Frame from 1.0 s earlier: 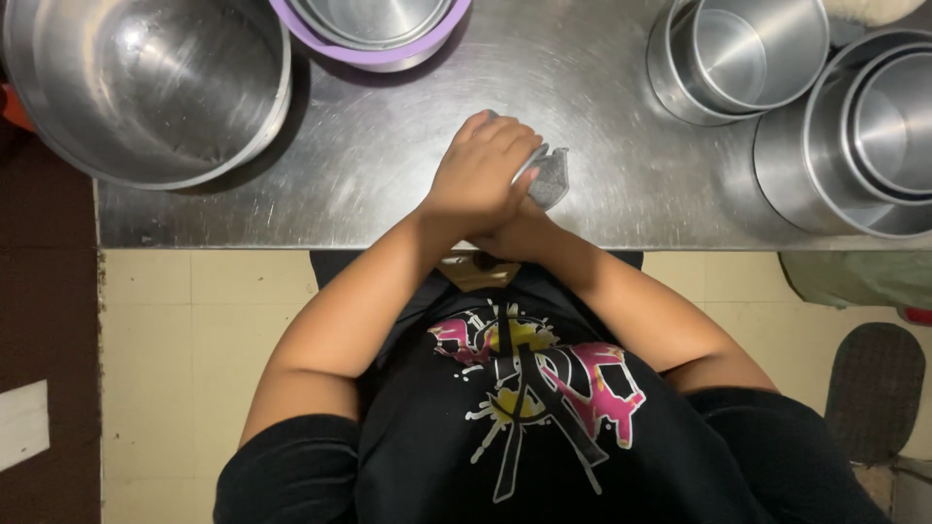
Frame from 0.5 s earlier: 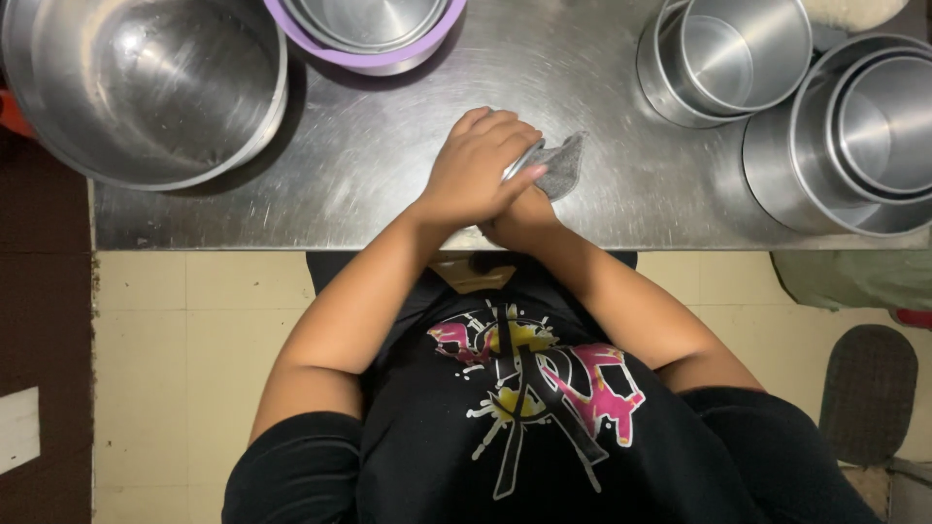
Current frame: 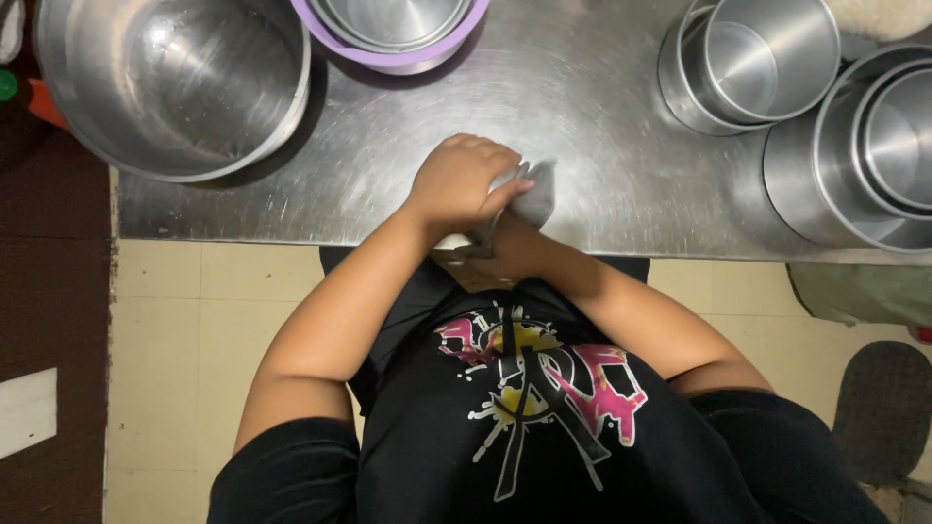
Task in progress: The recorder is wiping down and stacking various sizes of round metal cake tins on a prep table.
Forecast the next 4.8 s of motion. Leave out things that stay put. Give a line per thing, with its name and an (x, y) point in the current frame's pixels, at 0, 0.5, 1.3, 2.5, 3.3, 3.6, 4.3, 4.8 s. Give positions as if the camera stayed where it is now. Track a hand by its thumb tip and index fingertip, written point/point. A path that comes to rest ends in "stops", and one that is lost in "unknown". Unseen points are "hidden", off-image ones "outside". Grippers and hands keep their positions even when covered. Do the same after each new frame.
grey cloth: (533, 194) (535, 173) (522, 177) (512, 179) (483, 225) (478, 225) (513, 184) (506, 189)
left hand: (526, 189)/(514, 161) (538, 153)/(510, 160) (525, 162)/(502, 144) (523, 163)/(503, 145) (512, 146)/(499, 143) (501, 147)/(501, 147) (509, 137)/(501, 136) (487, 143)/(488, 115)
right hand: (469, 261)/(451, 228) (461, 250)/(454, 196) (451, 250)/(438, 194) (478, 206)/(456, 181) (518, 146)/(458, 159) (528, 155)/(463, 156) (469, 217)/(462, 204) (486, 195)/(481, 188)

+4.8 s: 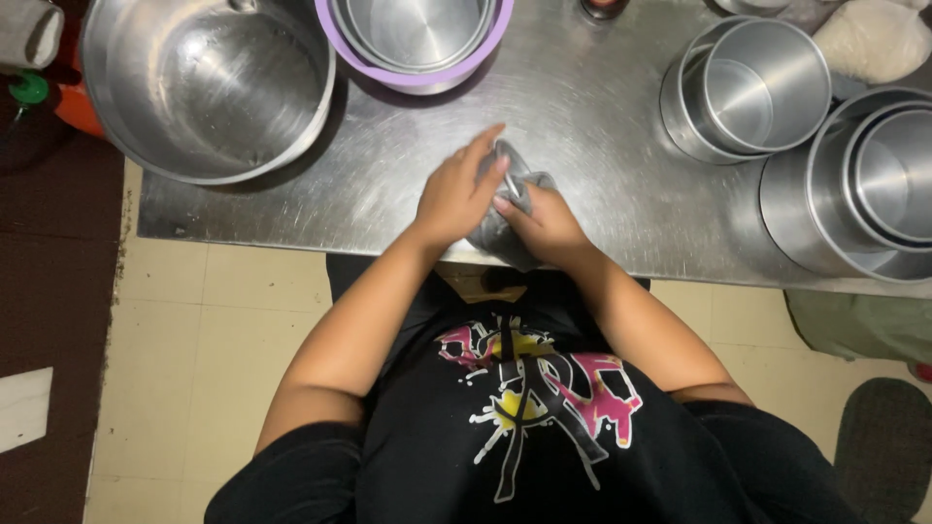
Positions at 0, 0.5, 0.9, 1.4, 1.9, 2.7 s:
small round metal cake tin: (488, 204) (511, 247) (520, 271) (518, 248) (513, 290) (529, 287)
grey cloth: (517, 204) (540, 208) (568, 222) (586, 201) (531, 245) (549, 238)
left hand: (500, 158)/(501, 133) (506, 190)/(513, 177) (501, 193)/(495, 233) (434, 185)/(447, 227) (493, 215)/(482, 253) (522, 219)/(502, 252)
right hand: (497, 208)/(492, 203) (511, 213)/(528, 217) (564, 235)/(565, 230) (595, 206)/(566, 195) (516, 261)/(530, 250) (524, 256)/(535, 244)

